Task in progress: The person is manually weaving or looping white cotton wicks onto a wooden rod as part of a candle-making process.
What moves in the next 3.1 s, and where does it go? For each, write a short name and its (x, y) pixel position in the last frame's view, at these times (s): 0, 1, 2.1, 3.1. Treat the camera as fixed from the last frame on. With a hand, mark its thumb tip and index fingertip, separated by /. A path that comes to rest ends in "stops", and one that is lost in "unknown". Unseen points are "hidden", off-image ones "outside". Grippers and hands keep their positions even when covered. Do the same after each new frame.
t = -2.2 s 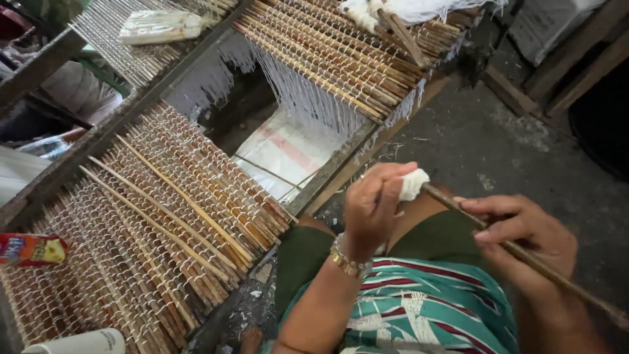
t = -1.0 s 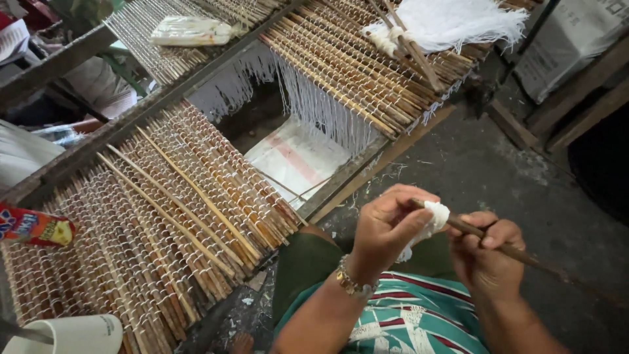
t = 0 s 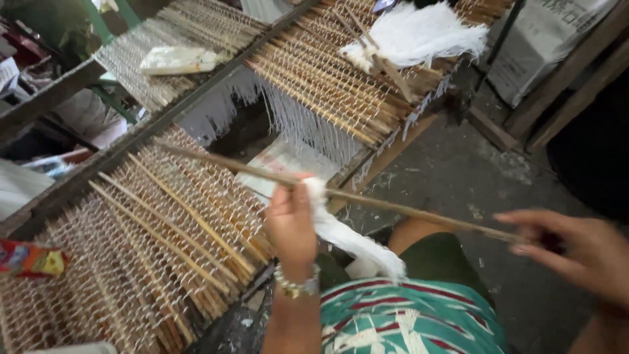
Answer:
long wooden rod: (359, 200) (475, 198) (447, 181) (437, 178)
bundle of white cotton wicks: (344, 236) (424, 233) (457, 225) (437, 224)
left hand: (305, 186)/(305, 176) (328, 183)/(348, 178) (432, 200)/(439, 193) (437, 187)/(440, 172)
right hand: (518, 253)/(497, 219) (441, 209)/(439, 192) (458, 187)/(471, 186) (465, 184)/(445, 170)

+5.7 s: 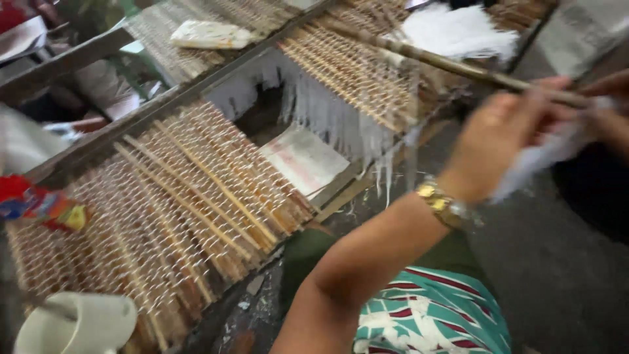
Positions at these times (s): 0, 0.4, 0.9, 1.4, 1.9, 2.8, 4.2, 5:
long wooden rod: (482, 75) (480, 103) (475, 103) (458, 100) (455, 101) (454, 106) (470, 112) (534, 115)
bundle of white cotton wicks: (545, 152) (495, 183) (514, 183) (505, 182) (502, 183) (495, 187) (488, 185) (536, 208)
left hand: (546, 92)/(574, 85) (532, 137)/(532, 133) (494, 122)/(491, 127) (509, 140)/(511, 132) (510, 147)/(507, 137) (486, 130)/(495, 127) (483, 136)/(486, 136) (463, 112)/(454, 118)
right hand: (589, 111)/(583, 101) (567, 111)/(560, 103) (542, 123)/(557, 114) (527, 130)/(547, 121) (558, 102)/(542, 120) (511, 124)/(548, 133) (503, 121)/(530, 130) (527, 116)/(530, 117)

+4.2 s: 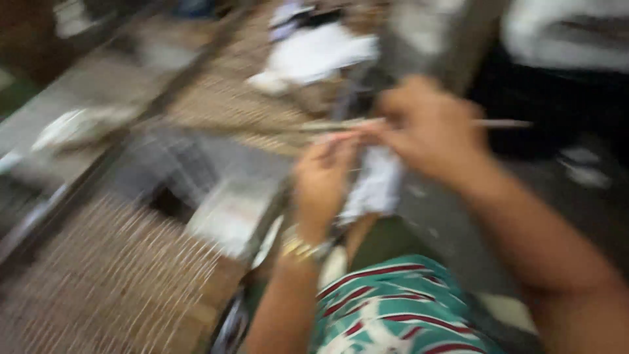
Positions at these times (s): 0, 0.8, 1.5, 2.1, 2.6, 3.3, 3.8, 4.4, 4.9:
long wooden rod: (334, 126) (370, 119) (352, 114) (310, 120) (334, 119) hidden hidden (335, 96) (299, 105)
bundle of white cotton wicks: (375, 182) (409, 193) (405, 192) (410, 175) (399, 178) hidden hidden (401, 154) (404, 162)
left hand: (351, 143)/(357, 140) (323, 130)/(322, 136) (343, 134)/(345, 160) (371, 139)/(375, 138) (313, 145)/(313, 144) (234, 142)/(238, 145) (278, 193)/(298, 204) (357, 98)/(384, 90) (382, 131)/(387, 130)
right hand: (359, 126)/(388, 123) (358, 126)/(375, 117) (369, 107)/(371, 105) (378, 122)/(408, 118) (403, 117)/(385, 104) unknown

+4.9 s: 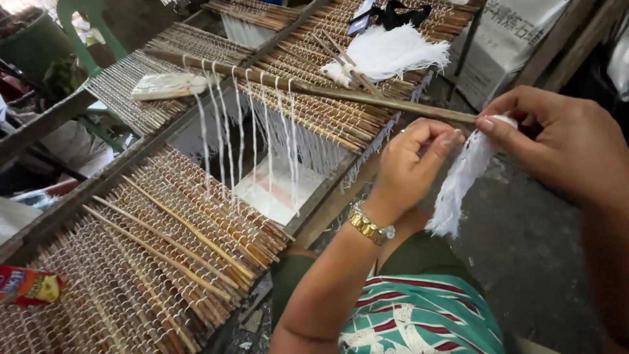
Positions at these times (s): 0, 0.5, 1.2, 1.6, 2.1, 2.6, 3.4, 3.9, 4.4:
long wooden rod: (369, 99) (365, 100) (351, 106) (349, 106) (359, 107) (338, 100) hidden hidden (361, 83)
bundle of white cotton wicks: (464, 174) (454, 182) (440, 176) (446, 181) (444, 178) (437, 173) hidden hidden (458, 182)
left hand: (452, 137)/(456, 138) (402, 127)/(413, 127) (402, 124)/(409, 127) (413, 135)/(426, 139) (407, 139)/(412, 134) (373, 119)/(389, 136) (315, 115)/(324, 117) (372, 195)/(376, 204) (428, 106)/(448, 96)
right hand: (482, 125)/(489, 124) (477, 129)/(490, 124) (468, 131)/(471, 124) (456, 138)/(476, 122) (481, 127)/(466, 112) (460, 125)/(459, 120) unknown

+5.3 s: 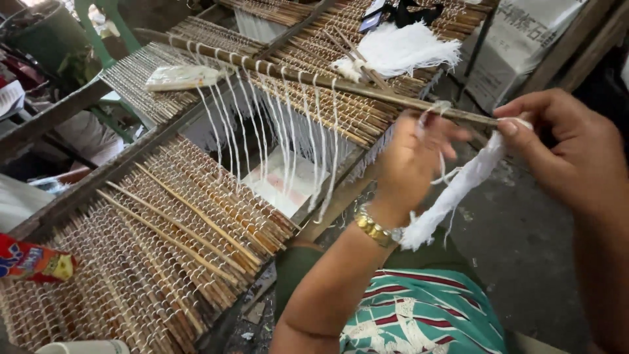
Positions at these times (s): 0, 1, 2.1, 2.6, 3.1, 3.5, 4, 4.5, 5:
long wooden rod: (344, 87) (329, 92) (340, 87) (368, 76) (394, 65) (351, 92) (337, 93) (327, 106) (316, 112)
bundle of white cotton wicks: (459, 187) (470, 182) (447, 174) (472, 159) (495, 145) (465, 189) (470, 177) (463, 188) (461, 193)
left hand: (443, 127)/(444, 136) (464, 146)/(471, 148) (365, 112)/(375, 123) (348, 140)/(364, 168) (441, 171)/(449, 169) (444, 129)/(449, 132) (463, 145)/(457, 151) (458, 147)/(471, 165) (448, 150)/(453, 152)
right hand: (508, 121)/(503, 114) (498, 132)/(496, 130) (487, 131)/(477, 121) unknown

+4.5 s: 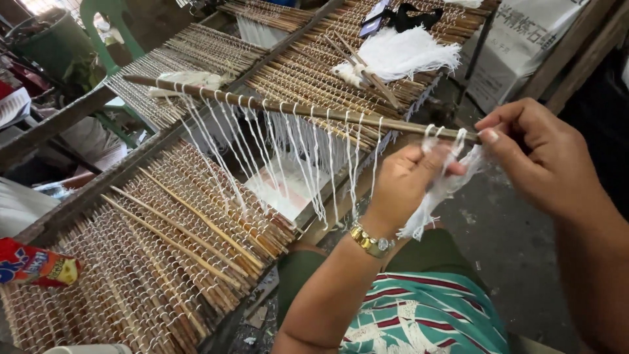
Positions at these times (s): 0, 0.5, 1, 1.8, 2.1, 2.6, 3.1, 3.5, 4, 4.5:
long wooden rod: (319, 112) (310, 118) (316, 115) (249, 107) (245, 98) (300, 107) (291, 118) (283, 108) (277, 106) (294, 113)
bundle of white cotton wicks: (444, 187) (444, 192) (448, 188) (566, 192) (595, 277) (457, 286) stops
left hand: (444, 150)/(458, 166) (435, 153)/(441, 154) (408, 143)/(418, 133) (331, 110)/(350, 110) (345, 114)/(360, 108) (401, 137)/(413, 129) (440, 161)/(445, 155) (439, 156)/(441, 151) (431, 152)/(427, 168) (417, 151)/(420, 143)
right hand: (489, 134)/(483, 133) (468, 145)/(474, 141) (477, 143)/(470, 137) (567, 176)/(553, 167) (477, 243)/(470, 243) (505, 138)/(488, 137) (458, 147)/(461, 137) (471, 140)/(465, 135) (468, 143)/(464, 133) (483, 147)/(458, 132)

